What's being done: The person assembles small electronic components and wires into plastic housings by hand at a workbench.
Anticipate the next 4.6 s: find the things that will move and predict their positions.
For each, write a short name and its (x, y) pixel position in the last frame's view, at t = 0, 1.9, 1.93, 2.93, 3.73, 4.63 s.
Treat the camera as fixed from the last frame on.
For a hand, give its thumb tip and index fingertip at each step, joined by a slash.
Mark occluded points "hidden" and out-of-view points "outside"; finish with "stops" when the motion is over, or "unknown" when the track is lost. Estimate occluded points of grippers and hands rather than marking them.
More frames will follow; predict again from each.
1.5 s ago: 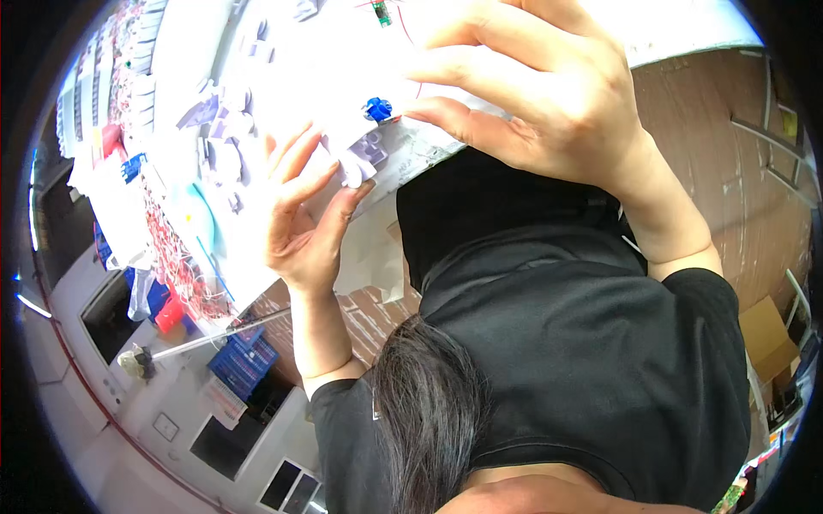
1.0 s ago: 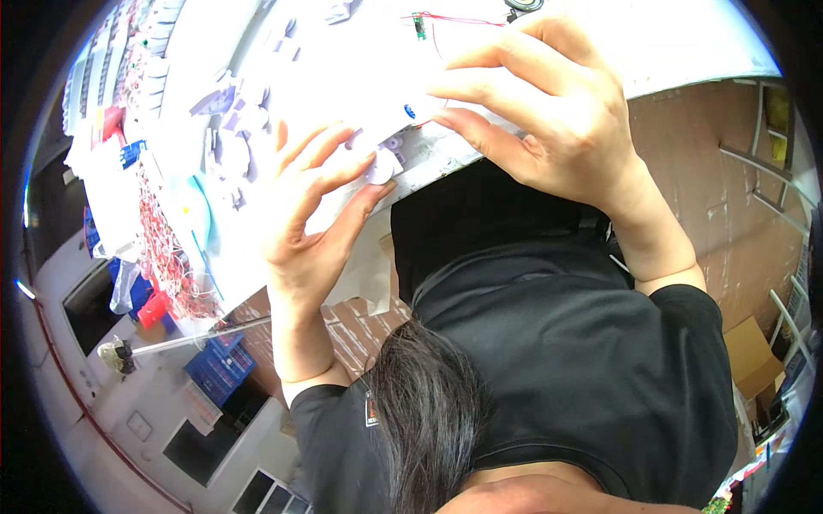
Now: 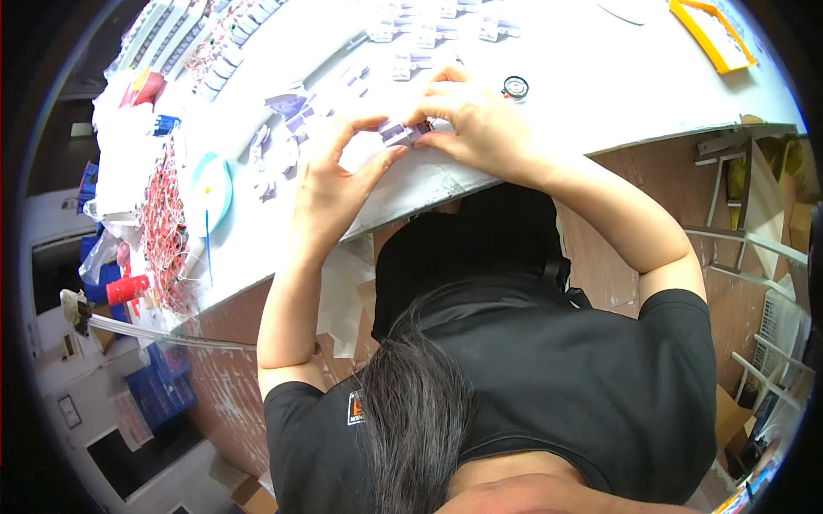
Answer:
lavender plastic gearbox housing: (400, 132) hidden hidden (189, 45) (189, 32) (195, 36)
blue-capped motor with wires and speaker: (426, 126) (249, 46) (248, 47) (234, 35) (240, 33) (232, 34)
left hand: (395, 151)/(384, 118) (175, 13)/(164, 19) (174, 14)/(163, 21) (176, 48)/(165, 51) (198, 40)/(185, 42) (201, 37)/(185, 44)
right hand: (424, 138)/(412, 118) (266, 51)/(257, 48) (264, 49)/(258, 48) (259, 38)/(260, 35) (262, 37)/(259, 34) (247, 45)/(249, 43)

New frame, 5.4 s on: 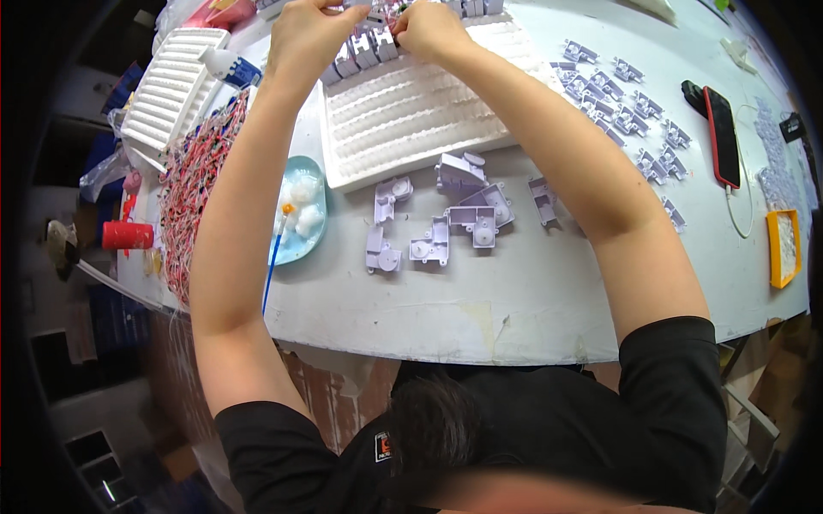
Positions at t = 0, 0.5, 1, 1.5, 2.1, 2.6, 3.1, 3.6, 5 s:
lavender plastic gearbox housing: (359, 10) (358, 7) (357, 4) (357, 1) (405, 40) (386, 48) (392, 47) hidden hidden
blue-capped motor with wires and speaker: (392, 26) (400, 20) (409, 15) (388, 10) outside outside hidden hidden hidden
left hand: (361, 15)/(335, 10) (361, 13)/(334, 8) (366, 5)/(342, 1) (359, 8)/(339, 1) (408, 32)/(385, 18) (400, 28)/(374, 26) (398, 32)/(374, 31) (324, 19)/(319, 15) (183, 340)/(173, 319)
right hand: (394, 36)/(399, 35) (401, 31)/(403, 35) (403, 24)/(412, 31) (391, 31)/(407, 23) (384, 5)/(397, 1) outside outside (642, 125)/(629, 104) (617, 314)/(640, 284)

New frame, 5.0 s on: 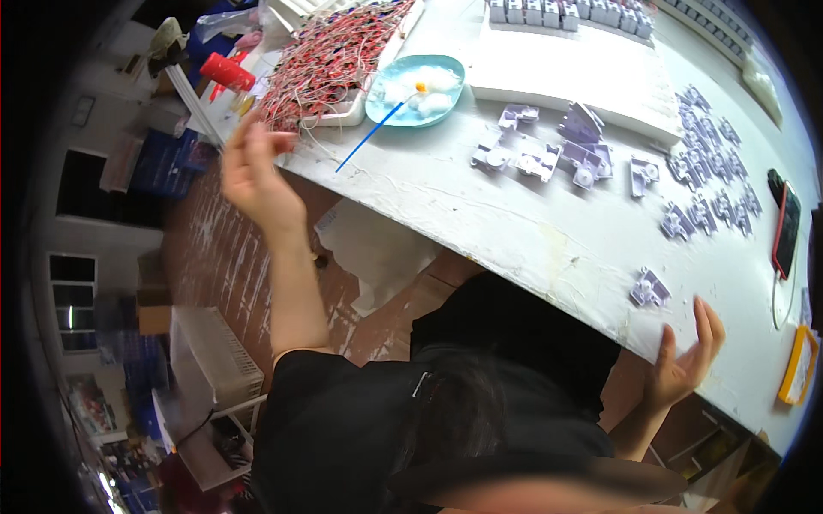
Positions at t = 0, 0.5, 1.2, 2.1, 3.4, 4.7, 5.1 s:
left hand: (261, 135)/(263, 115) (305, 145)/(304, 146) (275, 127)/(268, 117) (276, 134)/(272, 132) (273, 125)/(268, 121) (280, 115)/(280, 119) (280, 112)/(279, 117)
right hand: (662, 318)/(692, 294) (692, 338)/(703, 321) (687, 322)/(701, 308) (686, 317)/(697, 304) (284, 103)/(276, 105) (273, 104)/(265, 104) (277, 109)/(269, 107)

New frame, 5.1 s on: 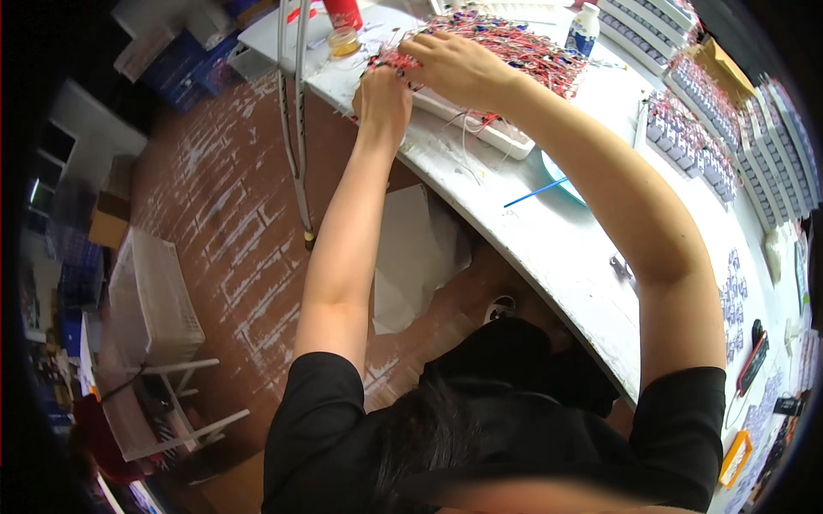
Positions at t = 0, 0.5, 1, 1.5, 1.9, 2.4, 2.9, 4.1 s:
blue-capped motor with wires and speaker: hidden (397, 68) (351, 128) (370, 143) (353, 120) (344, 145) (343, 172) (363, 182)
left hand: (403, 80)/(398, 83) (392, 68)/(384, 68) (374, 145)/(359, 147) (397, 156)/(385, 159) (331, 116)/(337, 127) (344, 157)/(346, 161) (366, 174)/(365, 174) (392, 175)/(389, 176)
right hand: (423, 78)/(411, 69) (427, 83)/(414, 71) (441, 110)/(427, 81) (457, 147)/(452, 133) (461, 143)/(455, 129) (445, 146)/(439, 130) (420, 115)/(412, 105) (429, 121)/(425, 114)

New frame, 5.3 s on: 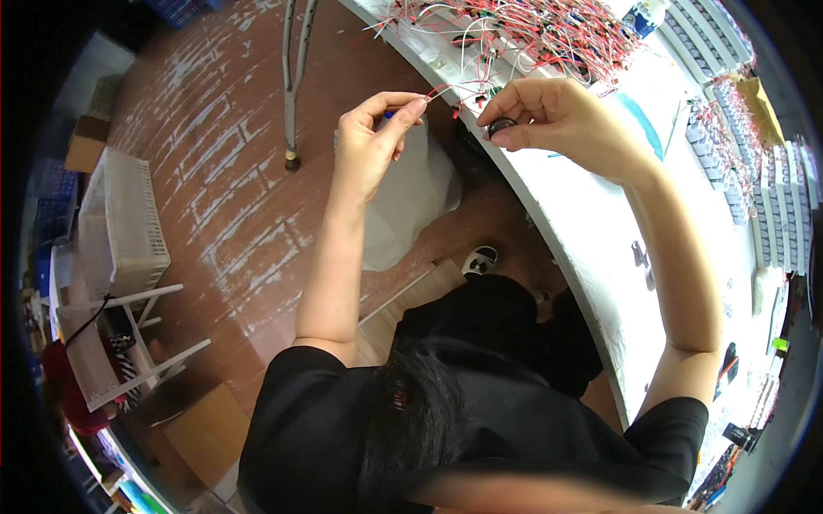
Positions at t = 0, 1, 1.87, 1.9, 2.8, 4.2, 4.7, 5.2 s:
blue-capped motor with wires and speaker: (401, 112) (444, 18) (387, 104) (388, 105) (394, 107) (521, 191) (717, 412) (637, 405)
left hand: (415, 103)/(421, 98) (401, 1)/outside (377, 101)/(382, 100) (380, 102)/(384, 100) (396, 102)/(395, 105) (505, 179)/(509, 157) (733, 407)/(736, 398) (627, 408)/(651, 403)
right hand: (497, 139)/(482, 121) (536, 18)/outside (503, 106)/(490, 88) (503, 105)/(493, 88) (473, 69)/(471, 68) (649, 317)/(651, 291) (656, 453)/(665, 445) (639, 427)/(650, 423)

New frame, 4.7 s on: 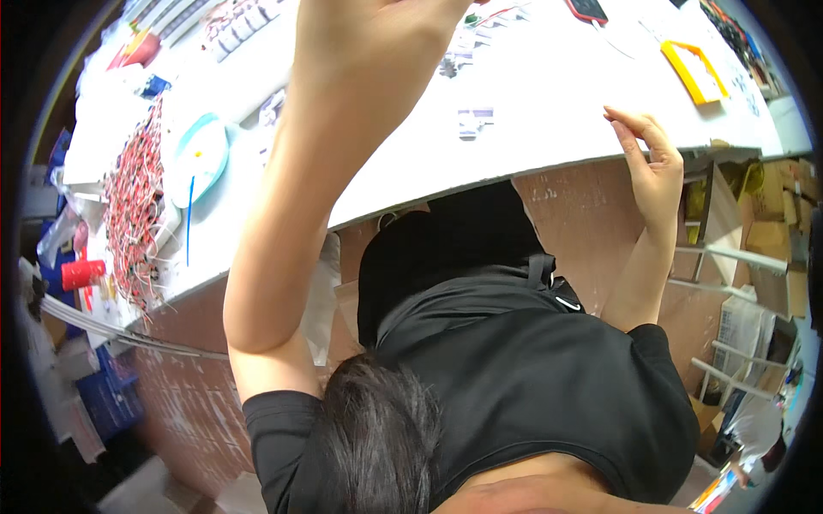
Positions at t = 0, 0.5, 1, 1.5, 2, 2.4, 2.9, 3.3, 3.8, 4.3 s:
blue-capped motor with wires and speaker: (473, 21) (502, 150) (490, 155) (496, 158) (499, 158) (505, 164) (503, 162) (502, 105) (478, 133) (481, 133)
open lavender plastic housing with gear: (475, 122) (475, 122) (475, 122) (475, 122) (475, 122) (475, 122) (475, 122) (471, 124) (465, 146) (465, 151)
left hand: outside (504, 165)/(510, 125) (481, 167)/(482, 126) (486, 177)/(486, 136) (484, 176)/(492, 146) (490, 182)/(500, 153) (489, 183)/(495, 147) (457, 149)/(462, 85) (461, 168)/(460, 106) (462, 170)/(475, 125)
right hand: (614, 124)/(605, 106) (554, 145)/(553, 125) (514, 162)/(509, 129) (515, 166)/(513, 143) (512, 172)/(510, 135) (525, 172)/(518, 149) (522, 170)/(511, 140) (513, 121)/(512, 108) (492, 143)/(487, 128) (520, 140)/(516, 119)

